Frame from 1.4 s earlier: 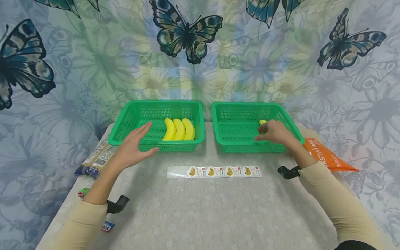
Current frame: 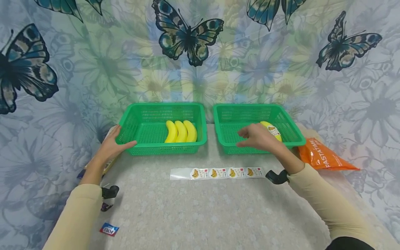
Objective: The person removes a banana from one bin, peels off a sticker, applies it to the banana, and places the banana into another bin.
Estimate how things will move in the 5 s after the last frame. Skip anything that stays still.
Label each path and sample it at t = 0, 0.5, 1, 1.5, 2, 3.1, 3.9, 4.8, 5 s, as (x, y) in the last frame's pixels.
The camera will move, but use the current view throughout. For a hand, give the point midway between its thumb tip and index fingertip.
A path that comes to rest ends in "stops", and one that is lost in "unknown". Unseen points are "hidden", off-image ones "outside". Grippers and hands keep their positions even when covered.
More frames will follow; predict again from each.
right hand: (232, 141) (208, 130) (189, 118) (178, 117) (173, 121) (163, 129) (162, 131) (166, 123) (168, 120)

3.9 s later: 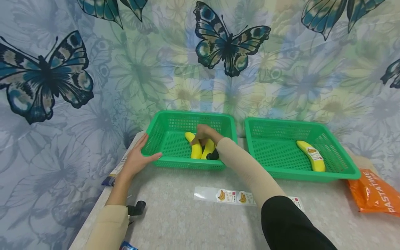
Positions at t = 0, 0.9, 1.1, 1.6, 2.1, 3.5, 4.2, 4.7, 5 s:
yellow banana: (196, 147) (200, 140) (202, 140) (209, 134) (221, 140) (257, 231) (259, 239) stops
right hand: (189, 141) (194, 133) (196, 131) (203, 126) (215, 135) (248, 220) (250, 228) stops

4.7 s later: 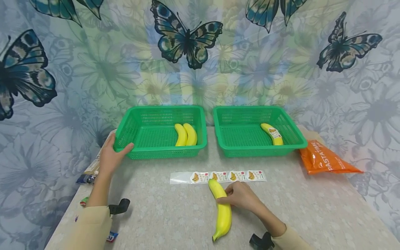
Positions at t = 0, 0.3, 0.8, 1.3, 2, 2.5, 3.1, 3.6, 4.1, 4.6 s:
left hand: (117, 137) (133, 147) (174, 175) (187, 185) stops
right hand: (217, 201) (216, 201) (215, 201) (216, 201) (215, 199) (215, 198) (207, 179) (193, 171) (189, 172) (190, 176)

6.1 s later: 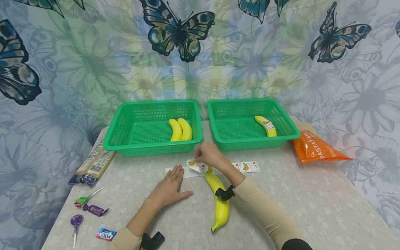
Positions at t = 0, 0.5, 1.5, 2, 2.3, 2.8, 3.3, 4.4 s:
white sticker with banana picture: (198, 166) (199, 166) (210, 170) (218, 176) (220, 183) (221, 194) stops
left hand: (183, 181) (182, 179) (206, 190) (209, 193) (210, 194) unknown
right hand: (191, 161) (192, 160) (206, 165) (215, 170) (217, 177) (217, 186) stops

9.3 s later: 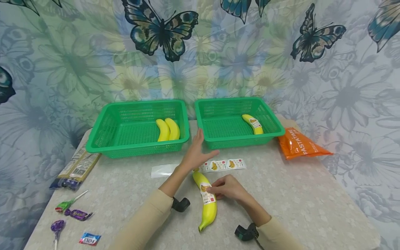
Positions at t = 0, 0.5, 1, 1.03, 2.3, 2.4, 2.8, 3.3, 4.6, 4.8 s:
yellow banana: (209, 199) (209, 200) (209, 201) (208, 201) (231, 187) (235, 184) (244, 161) (251, 122) (248, 123) (248, 124)
white sticker with banana picture: (208, 194) (207, 194) (207, 195) (207, 195) (228, 181) (232, 178) (242, 157) (249, 118) (246, 120) (246, 122)
left hand: (204, 139) (205, 126) stops
right hand: (203, 190) (203, 192) (203, 191) (203, 191) (224, 176) (227, 173) (237, 152) (245, 116) (241, 119) (242, 121)

